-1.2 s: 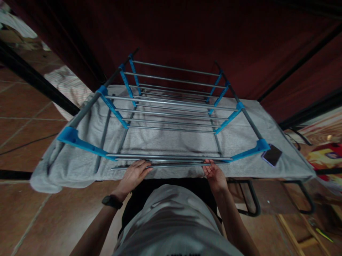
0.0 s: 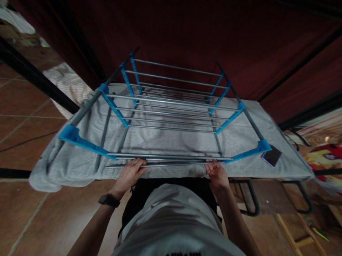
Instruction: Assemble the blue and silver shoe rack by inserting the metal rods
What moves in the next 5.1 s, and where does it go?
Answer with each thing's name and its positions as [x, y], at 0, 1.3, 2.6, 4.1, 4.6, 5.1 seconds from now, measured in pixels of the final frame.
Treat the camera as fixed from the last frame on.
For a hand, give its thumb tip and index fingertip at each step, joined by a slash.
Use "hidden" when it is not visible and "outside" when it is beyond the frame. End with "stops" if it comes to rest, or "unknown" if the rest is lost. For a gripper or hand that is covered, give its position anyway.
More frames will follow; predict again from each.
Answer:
left hand: [148, 168]/[146, 166] [147, 169]/[146, 166] [146, 169]/[145, 165] [153, 169]/[153, 166] stops
right hand: [213, 162]/[215, 161] [217, 161]/[219, 159] [217, 164]/[217, 162] [213, 166]/[212, 165] [202, 166]/[202, 165] [205, 165]/[204, 166]

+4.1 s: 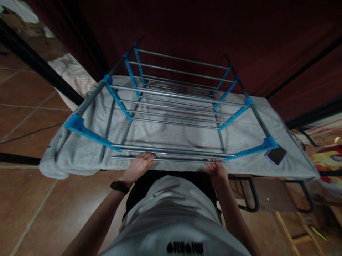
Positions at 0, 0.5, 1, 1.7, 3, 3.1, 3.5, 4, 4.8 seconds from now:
silver metal crossbar rod: [168, 160] [167, 160] [168, 159] [175, 160] [168, 160] [164, 160] [159, 151] [156, 139] [189, 149]
left hand: [155, 162]/[156, 159] [156, 162]/[157, 160] [156, 162]/[157, 160] [152, 161]/[153, 159] [120, 153]/[101, 141] [117, 151]/[85, 140] [136, 150]/[125, 135] [157, 132]/[158, 108] [188, 154]/[199, 145]
right hand: [214, 161]/[214, 161] [204, 162]/[204, 161] [207, 160]/[206, 162] [216, 162]/[214, 161] [217, 162]/[216, 160] [215, 162]/[215, 160] [206, 160]/[208, 159] [189, 163]/[186, 166] [220, 155]/[217, 154]

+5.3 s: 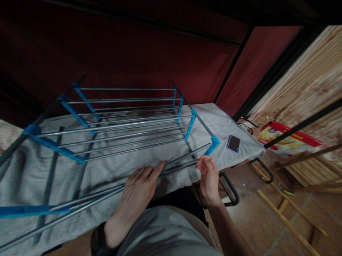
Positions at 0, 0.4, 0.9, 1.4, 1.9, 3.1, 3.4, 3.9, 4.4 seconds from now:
silver metal crossbar rod: [151, 175] [154, 173] [155, 171] [155, 168] [133, 171] [137, 169] [138, 170] [137, 171] [138, 176]
left hand: [152, 177]/[164, 165] [154, 175]/[167, 163] [154, 174]/[167, 162] [153, 171]/[168, 159] [156, 169]/[169, 157] outside outside outside outside
right hand: [206, 160]/[202, 159] [217, 155]/[222, 148] [214, 153]/[219, 144] [213, 153]/[219, 144] [210, 155]/[219, 145] [178, 162]/[174, 155] [176, 164]/[174, 158] [175, 163]/[174, 158] [168, 168]/[168, 162]

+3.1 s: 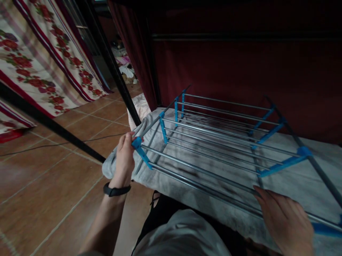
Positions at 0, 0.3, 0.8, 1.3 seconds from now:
silver metal crossbar rod: [206, 173] [205, 174] [204, 174] [205, 180]
left hand: [130, 135]/[135, 134] [135, 134]/[146, 138] stops
right hand: [257, 199]/[256, 189] [253, 199]/[254, 192] [252, 198]/[254, 191] [242, 197]/[244, 191]

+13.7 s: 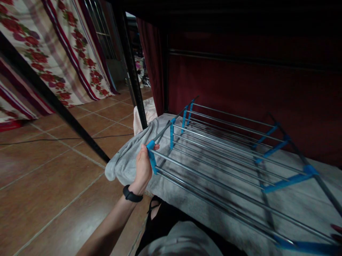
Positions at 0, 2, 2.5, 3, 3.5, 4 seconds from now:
grey metal side tube: [160, 138] hidden hidden [148, 132] [142, 134] [206, 243]

